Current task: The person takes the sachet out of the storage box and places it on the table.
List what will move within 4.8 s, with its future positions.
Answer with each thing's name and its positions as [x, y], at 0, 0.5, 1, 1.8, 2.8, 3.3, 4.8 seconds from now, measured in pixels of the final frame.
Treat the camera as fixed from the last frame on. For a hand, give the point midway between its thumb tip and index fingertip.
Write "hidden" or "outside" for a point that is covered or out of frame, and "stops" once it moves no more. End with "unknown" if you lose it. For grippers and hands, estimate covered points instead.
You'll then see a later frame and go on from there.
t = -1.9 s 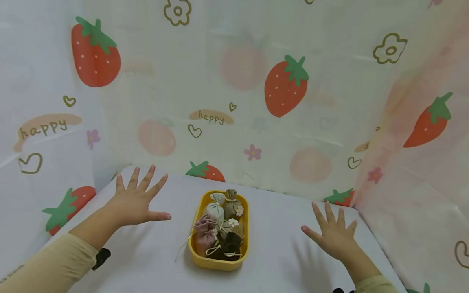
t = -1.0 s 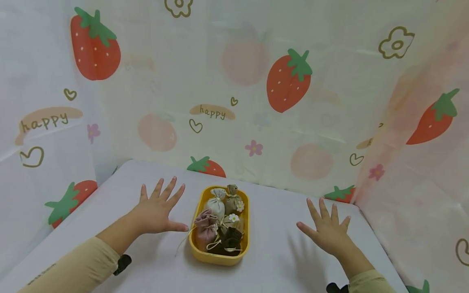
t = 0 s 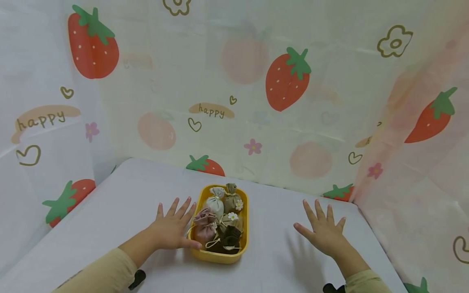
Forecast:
dark green drawstring sachet: [229, 240] [229, 240] [229, 240] [229, 240] [229, 240] [228, 240] [241, 225]
right hand: [293, 207] [290, 209] [281, 209] [251, 206] [229, 224] [228, 229] [249, 207]

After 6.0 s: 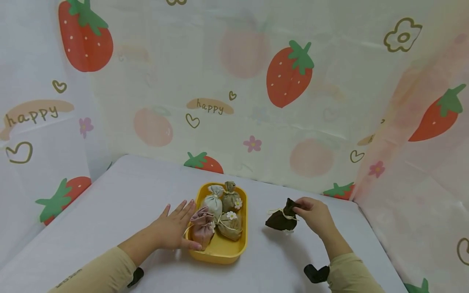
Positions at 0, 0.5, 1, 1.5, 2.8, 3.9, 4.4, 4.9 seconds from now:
dark green drawstring sachet: [282, 218] [294, 219] [291, 222] [291, 223] [288, 228] stops
right hand: [285, 203] [296, 203] [293, 207] [292, 203] [291, 208] [248, 192] [228, 191] [210, 195]

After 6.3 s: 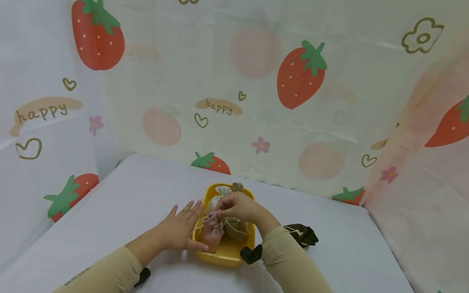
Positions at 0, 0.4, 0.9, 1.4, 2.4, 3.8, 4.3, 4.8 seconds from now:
pink drawstring sachet: [212, 232] [216, 229] [224, 225] [237, 216] [275, 207] [327, 211] [330, 220] [329, 228]
right hand: [214, 209] [219, 206] [226, 200] [239, 191] [274, 185] [328, 191] [332, 200] [327, 210]

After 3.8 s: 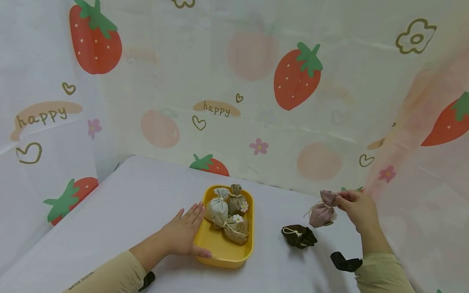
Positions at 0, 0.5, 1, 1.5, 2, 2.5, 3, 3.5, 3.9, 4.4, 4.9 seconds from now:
pink drawstring sachet: [323, 211] [326, 219] [325, 228] [323, 232] stops
right hand: [326, 191] [330, 200] [325, 210] [322, 214] [323, 211] [325, 201] [310, 192] [285, 184] [265, 180] [243, 183] [225, 190]

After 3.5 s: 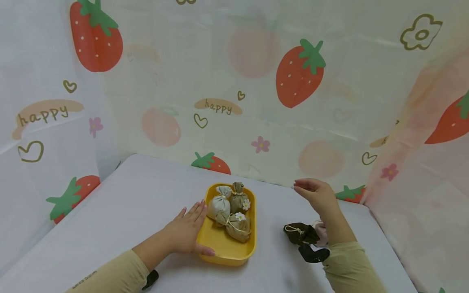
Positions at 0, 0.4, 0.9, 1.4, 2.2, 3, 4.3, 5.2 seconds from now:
khaki drawstring sachet with flower: [238, 227] [238, 227] [238, 227] [238, 227] [238, 227] [237, 228] [233, 220] [241, 205]
right hand: [287, 182] [267, 178] [245, 181] [227, 189] [220, 203] [220, 214] [229, 199] [243, 186]

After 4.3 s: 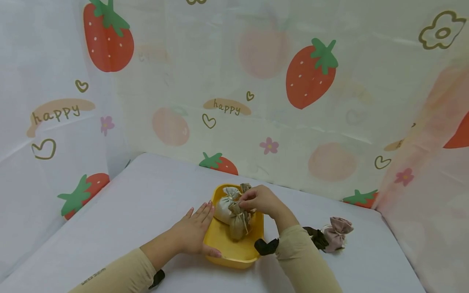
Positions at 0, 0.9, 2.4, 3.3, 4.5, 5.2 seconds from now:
khaki drawstring sachet with flower: [240, 222] [249, 207] [323, 228] [353, 245] [344, 258] [344, 258]
right hand: [236, 200] [250, 187] [324, 204] [350, 223] [342, 235] [348, 226]

